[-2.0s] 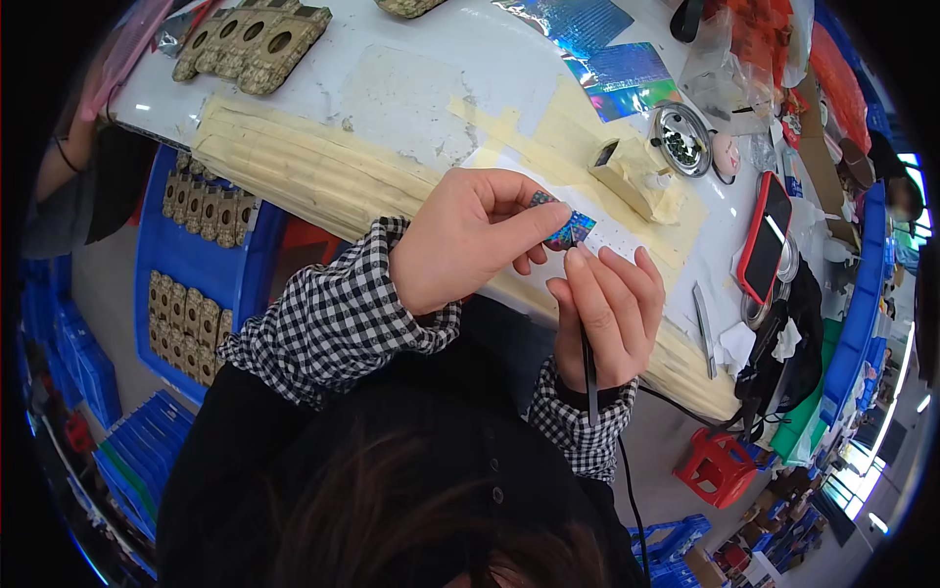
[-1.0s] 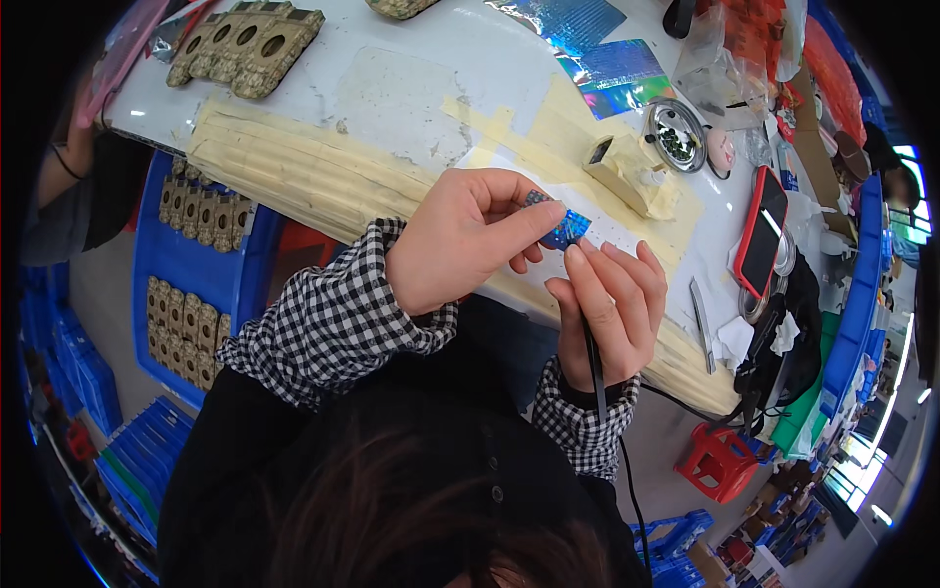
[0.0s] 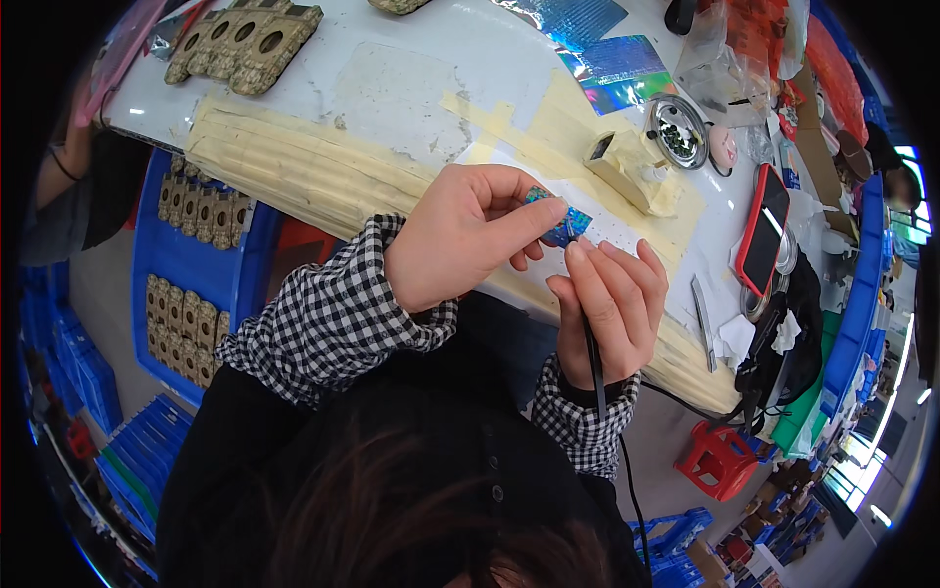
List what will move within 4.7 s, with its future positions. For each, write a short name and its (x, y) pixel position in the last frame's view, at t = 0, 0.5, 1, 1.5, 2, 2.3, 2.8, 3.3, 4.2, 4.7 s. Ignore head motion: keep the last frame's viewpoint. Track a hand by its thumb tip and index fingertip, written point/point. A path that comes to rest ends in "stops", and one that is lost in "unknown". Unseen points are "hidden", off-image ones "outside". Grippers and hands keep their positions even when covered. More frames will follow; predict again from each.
black tweezers: (594, 337) (596, 338) (622, 319) (652, 327) (643, 318) (628, 313) (688, 376) (521, 419) (585, 405) (671, 369)

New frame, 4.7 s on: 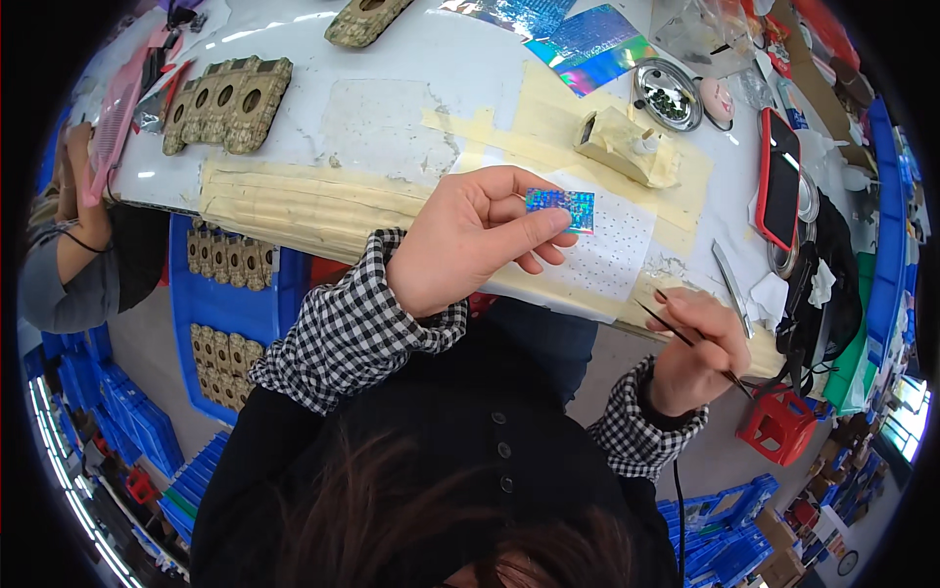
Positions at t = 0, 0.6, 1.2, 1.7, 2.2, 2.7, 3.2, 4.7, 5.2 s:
small blue holographic sticker sheet: (560, 210) (559, 210) (557, 211) (556, 208) (557, 210) (553, 207) (535, 191) hidden (549, 206)
black tweezers: (693, 347) (622, 309) (621, 305) (586, 301) (593, 316) (629, 313) (609, 286) (600, 308) (597, 307)
left hand: (560, 213)/(566, 216) (558, 213)/(565, 222) (557, 216)/(563, 223) (555, 207)/(561, 219) (556, 209)/(562, 224) (552, 206)/(559, 216) (531, 194)/(539, 196) unknown
right hand: (716, 357)/(674, 301) (581, 259)/(595, 244) (581, 252)/(593, 239) (556, 271)/(563, 244) (556, 274)/(562, 247) (577, 276)/(590, 241) (586, 248)/(595, 214) (571, 263)/(575, 238) (571, 262)/(574, 237)

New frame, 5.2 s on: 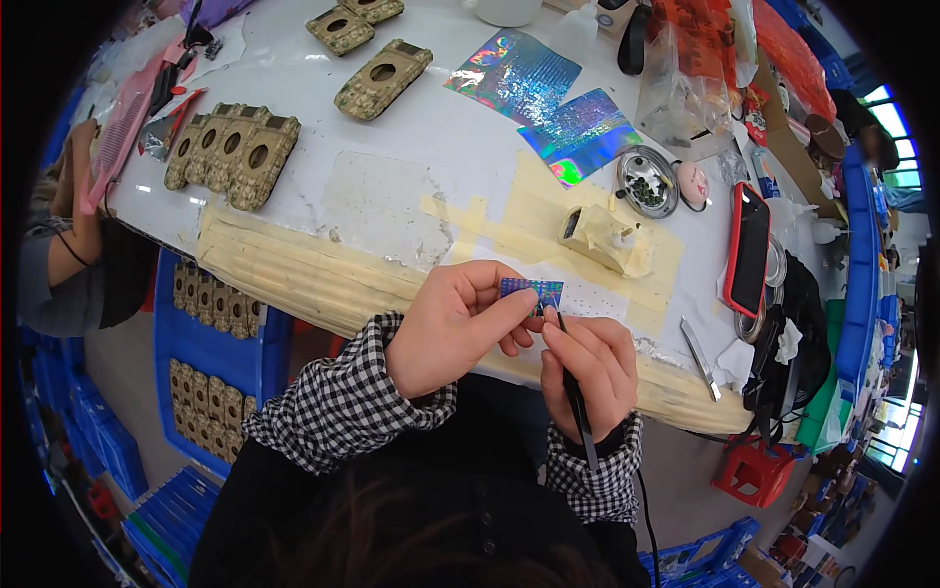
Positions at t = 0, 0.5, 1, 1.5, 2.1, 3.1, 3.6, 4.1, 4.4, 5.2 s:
small blue holographic sticker sheet: (532, 295) (531, 296) (533, 296) (530, 292) hidden (512, 267) (510, 264) (503, 259) stops
black tweezers: (571, 387) (567, 385) (568, 385) (571, 389) (617, 362) (623, 349) (580, 375) (568, 371) (573, 370) (635, 348)
right hand: (548, 344)/(553, 325) (547, 343)/(550, 327) (546, 348)/(553, 326) (548, 351)/(557, 331) (579, 333)/(584, 317) (572, 318)/(583, 311) (560, 349)/(564, 329) (563, 353)/(562, 336) (566, 354)/(565, 334) (663, 329)/(606, 313)

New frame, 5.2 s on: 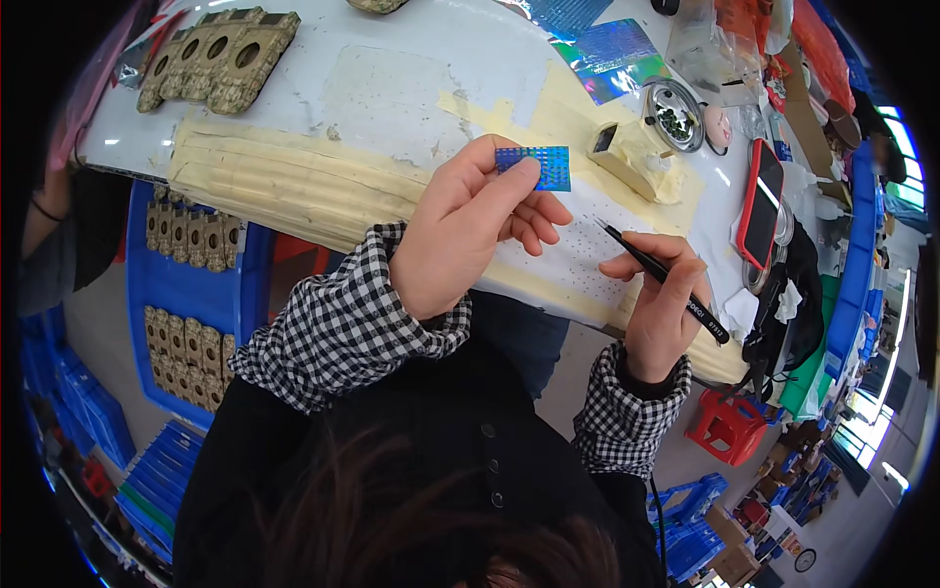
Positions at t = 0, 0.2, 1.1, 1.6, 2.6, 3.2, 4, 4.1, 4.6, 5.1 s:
small blue holographic sticker sheet: (533, 168) (533, 168) (572, 210) (569, 207) (568, 207) (569, 204) (571, 206) (571, 206) (563, 201) (563, 201)
black tweezers: (665, 278) (673, 278) (619, 322) (615, 321) (614, 317) (600, 318) (601, 318) (603, 324) (646, 324) (634, 303)
left hand: (525, 159)/(546, 177) (524, 159)/(547, 179) (571, 207)/(573, 221) (569, 206)/(571, 220) (569, 204)/(568, 220) (567, 201)/(568, 218) (569, 201)/(569, 218) (567, 200)/(568, 217) (563, 194)/(566, 214) (560, 195)/(564, 212)
right hand: (699, 260)/(633, 238) (709, 264)/(643, 238) (560, 307)/(599, 278) (558, 301)/(596, 277) (558, 295)/(594, 272) (568, 269)/(590, 243) (564, 275)/(584, 249) (566, 277)/(584, 250) (614, 279)/(637, 253) (613, 259)/(626, 238)

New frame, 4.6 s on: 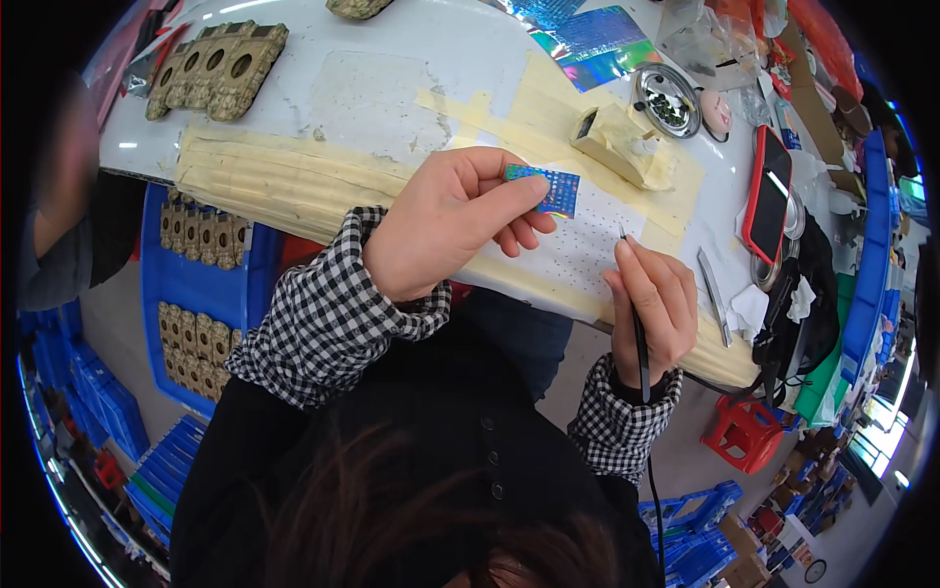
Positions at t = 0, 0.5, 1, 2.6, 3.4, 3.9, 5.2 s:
small blue holographic sticker sheet: (542, 190) (541, 190) (547, 187) (548, 192) (548, 190) (549, 191) (583, 178)
black tweezers: (639, 319) (627, 297) (664, 310) (588, 313) (585, 314) (584, 315) (648, 332)
left hand: (540, 182)/(547, 203) (536, 183)/(544, 201) (544, 188)/(550, 205) (550, 191)/(552, 213) (548, 189)/(554, 210) (549, 188)/(554, 209) (589, 187)/(577, 192)
right hand: (606, 272)/(626, 243) (605, 251)/(615, 228) (634, 257)/(644, 244) (551, 261)/(569, 234) (549, 261)/(565, 234) (545, 268)/(566, 237) (610, 402)/(652, 267)

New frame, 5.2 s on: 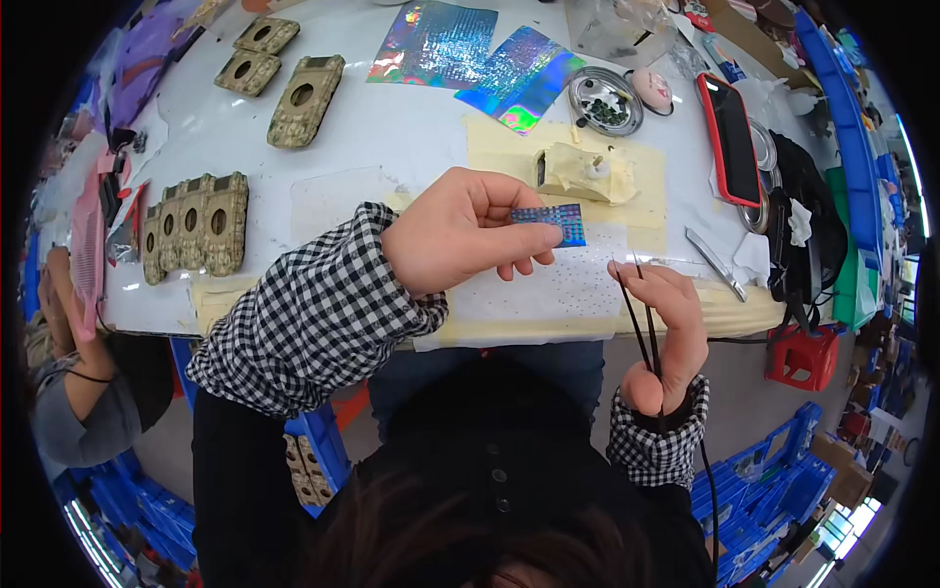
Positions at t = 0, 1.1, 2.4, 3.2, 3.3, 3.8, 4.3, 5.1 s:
small blue holographic sticker sheet: (549, 225) (547, 217) (544, 204) (538, 206) (535, 205) (533, 225) (557, 237) (557, 234)
black tweezers: (648, 343) (712, 367) (594, 358) (663, 382) (664, 379) (751, 436) hidden hidden
left hand: (557, 234)/(550, 237) (548, 226)/(544, 239) (538, 216)/(539, 223) (530, 215)/(532, 226) (529, 214)/(531, 225) (535, 235)/(526, 244) (558, 255)/(550, 259) (562, 249)/(551, 252)
right hand: (631, 415)/(637, 280) (704, 419)/(710, 286) (574, 355)/(580, 354) (673, 350)/(645, 332) (674, 347)/(643, 325) (760, 452)/(737, 436) outside outside

